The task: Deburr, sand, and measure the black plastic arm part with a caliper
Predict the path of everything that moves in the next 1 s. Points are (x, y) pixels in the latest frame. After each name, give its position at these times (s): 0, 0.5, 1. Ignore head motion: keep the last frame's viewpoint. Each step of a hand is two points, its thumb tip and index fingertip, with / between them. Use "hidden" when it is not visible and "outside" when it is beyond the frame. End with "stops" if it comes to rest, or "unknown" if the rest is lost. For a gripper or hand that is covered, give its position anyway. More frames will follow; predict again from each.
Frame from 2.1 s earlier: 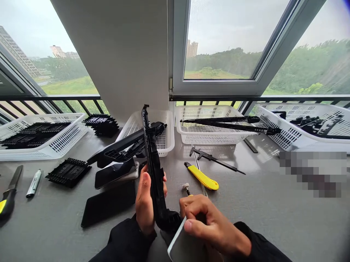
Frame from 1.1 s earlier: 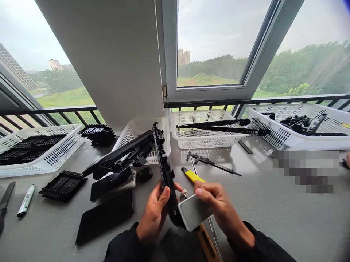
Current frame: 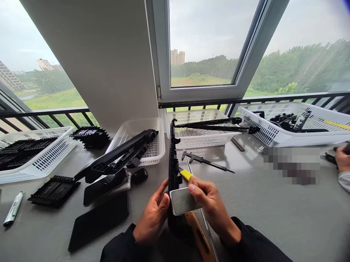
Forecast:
grey and white sanding block: (185, 200) (186, 201) (179, 198)
left hand: (168, 192)/(175, 176) (169, 193)/(174, 174) (163, 183)/(173, 175)
right hand: (189, 182)/(201, 200) (190, 182)/(203, 200) (187, 203)/(191, 211)

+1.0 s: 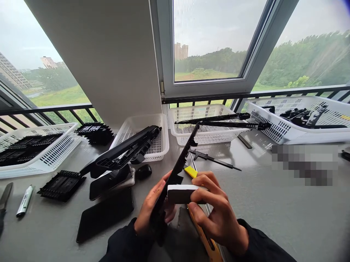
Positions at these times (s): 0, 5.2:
long black plastic arm part: (175, 177) (215, 178)
grey and white sanding block: (183, 194) (180, 225)
left hand: (167, 180)/(177, 172) (194, 214)/(196, 197)
right hand: (192, 200)/(196, 208) (188, 219)/(189, 228)

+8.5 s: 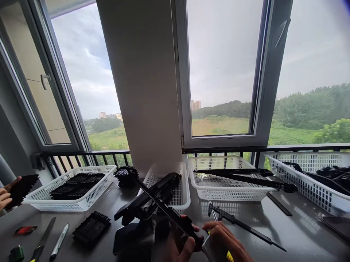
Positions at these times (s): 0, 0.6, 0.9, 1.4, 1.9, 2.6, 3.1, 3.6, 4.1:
long black plastic arm part: (171, 215) (172, 214) (168, 212) (173, 211) (187, 216) (190, 220) (196, 231) (198, 230) (201, 229)
grey and white sanding block: (209, 247) (212, 244) (216, 250) (210, 258) (211, 247) (207, 257) (216, 249) (210, 249) (216, 244)
left hand: (188, 238)/(185, 219) (183, 234)/(182, 217) (179, 230)/(178, 213) (189, 239)/(189, 220) (196, 245)/(197, 225) (202, 253)/(199, 225) (205, 261)/(203, 230) outside/(220, 239) outside/(212, 248)
right hand: (209, 260)/(211, 246) outside/(209, 249) outside/(213, 254) outside/(208, 251) (207, 261)/(206, 238) outside/(204, 231) (210, 251)/(209, 227) (207, 249)/(205, 232) (211, 245)/(211, 233)

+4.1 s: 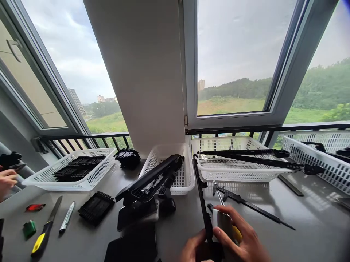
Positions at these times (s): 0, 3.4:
grey and white sanding block: (221, 224) (236, 212)
right hand: (216, 226)/(216, 213) (238, 212)/(225, 207)

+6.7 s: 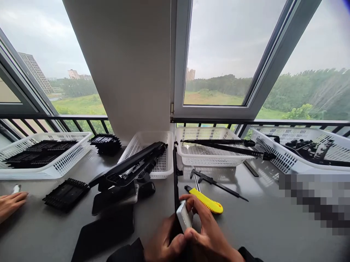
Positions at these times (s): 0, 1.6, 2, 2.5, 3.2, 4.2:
long black plastic arm part: (177, 196) (177, 190) (175, 196) (178, 196) (181, 189) (165, 226)
grey and white sanding block: (185, 217) (175, 236) (166, 244) (168, 240) (185, 225) (180, 219)
left hand: (184, 240)/(190, 222) (181, 245)/(178, 227) (194, 222)/(186, 212) (188, 233)/(184, 222) (187, 250)/(191, 241) (149, 200)/(143, 221)
right hand: (188, 239)/(184, 215) outside/(177, 227) outside/(172, 239) (166, 260)/(172, 234) (183, 261)/(182, 211) (176, 233)/(178, 205)

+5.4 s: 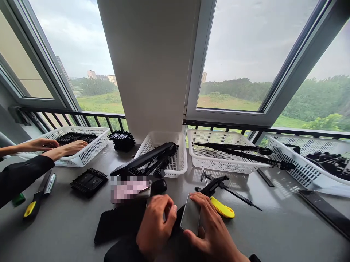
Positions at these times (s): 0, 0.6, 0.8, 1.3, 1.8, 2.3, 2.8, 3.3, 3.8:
long black plastic arm part: (179, 216) (212, 185) (210, 179) (216, 189) (210, 201) (202, 195) (201, 202) (198, 207) (199, 212)
grey and white sanding block: (191, 215) (198, 205) (201, 201) (203, 202) (197, 205) (195, 202) (190, 206) (190, 202) (191, 201)
left hand: (173, 204)/(172, 215) (180, 216)/(187, 209) (182, 221)/(186, 210) (188, 229)/(195, 222) (191, 227)/(202, 222) (190, 233)/(195, 212) (195, 249)/(205, 231) (191, 228)/(196, 223) (167, 201)/(165, 213)
right hand: (184, 228)/(189, 200) (190, 218)/(200, 195) (194, 214)/(205, 191) (194, 220)/(206, 197) (193, 222)/(201, 199) (195, 219)/(203, 200) (195, 222)/(197, 202) (196, 216)/(197, 202) (195, 214)/(196, 202)

